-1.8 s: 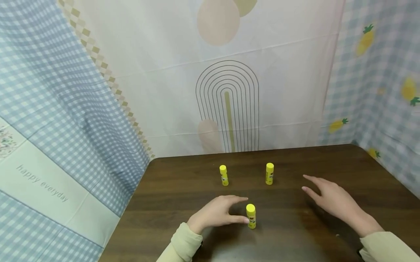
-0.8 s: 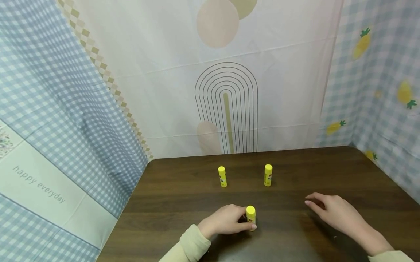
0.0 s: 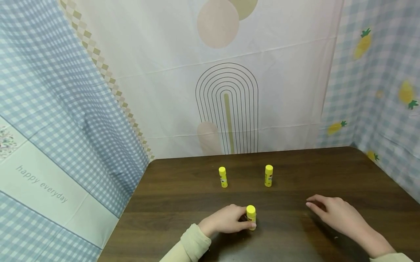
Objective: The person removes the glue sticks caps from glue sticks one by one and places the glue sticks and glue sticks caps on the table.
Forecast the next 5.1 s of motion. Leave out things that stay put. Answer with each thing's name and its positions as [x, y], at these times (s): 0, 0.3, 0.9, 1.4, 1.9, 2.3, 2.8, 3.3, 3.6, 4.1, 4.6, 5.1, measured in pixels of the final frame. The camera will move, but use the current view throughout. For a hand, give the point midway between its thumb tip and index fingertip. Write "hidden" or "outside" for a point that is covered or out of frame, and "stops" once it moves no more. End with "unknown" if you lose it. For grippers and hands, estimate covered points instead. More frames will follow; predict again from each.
yellow glue stick: [252, 220] [249, 214] [225, 183] [213, 163] [216, 169] [229, 177] [234, 178] [242, 182] [243, 183] [245, 188] stops
yellow glue stick cap: [251, 210] [249, 205] [224, 171] [217, 155] [227, 166] [240, 176] [244, 178] [253, 182] [255, 182] [257, 188] [258, 191] [257, 192]
left hand: [255, 224] [253, 218] [231, 187] [216, 172] [218, 174] [226, 180] [230, 181] [239, 184] [240, 185] [242, 190] stops
right hand: [306, 202] [307, 200] [303, 197] [304, 199] [305, 200] [302, 200] [297, 192] [258, 179] [249, 185] [252, 191] stops

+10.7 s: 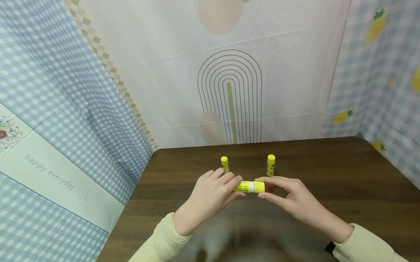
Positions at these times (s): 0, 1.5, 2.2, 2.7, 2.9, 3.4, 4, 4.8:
yellow glue stick cap: [260, 187] [259, 186] [262, 189] [263, 189] [270, 186] [328, 169] [329, 183] [328, 200]
left hand: [243, 187] [242, 187] [244, 190] [245, 190] [244, 189] [238, 188] [239, 190] [237, 193]
right hand: [260, 189] [262, 182] [263, 190] [264, 190] [272, 187] [325, 169] [326, 183] [324, 201]

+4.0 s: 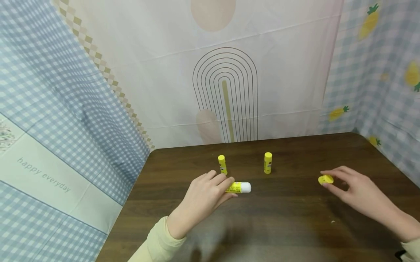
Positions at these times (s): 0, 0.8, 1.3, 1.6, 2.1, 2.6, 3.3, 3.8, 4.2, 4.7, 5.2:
yellow glue stick: [238, 188] [235, 190] [232, 190] [227, 188] [197, 172] [171, 167] [170, 176] [178, 186] [178, 190] stops
yellow glue stick cap: [325, 180] [324, 196] stops
left hand: [236, 189] [234, 191] [232, 191] [229, 190] [202, 175] [179, 172] [176, 177] [183, 187] [184, 191] stops
right hand: [322, 179] [321, 197] stops

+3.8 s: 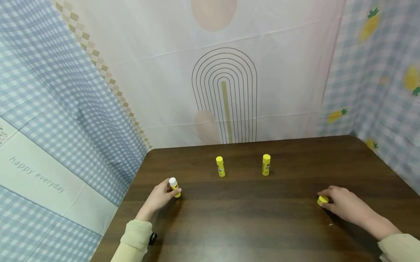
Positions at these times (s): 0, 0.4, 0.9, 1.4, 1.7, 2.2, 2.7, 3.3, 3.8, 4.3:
left hand: [180, 188] [181, 193] [181, 193] [181, 194] [180, 190] [183, 172] [209, 163] [225, 167] [226, 170] [227, 170]

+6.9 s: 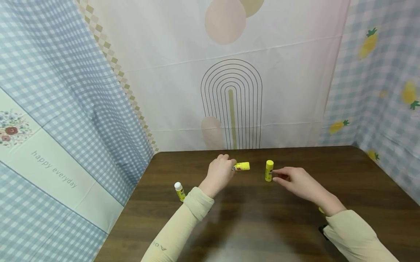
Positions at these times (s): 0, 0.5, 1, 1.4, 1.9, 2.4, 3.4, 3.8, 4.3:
yellow glue stick: [240, 167] [251, 176] [251, 180] [250, 179] [250, 177] [250, 176] [250, 180] stops
left hand: [236, 168] [245, 175] [247, 180] [248, 184] [247, 178] [248, 179] [248, 181] stops
right hand: [273, 177] [254, 177] [256, 183] [256, 180] stops

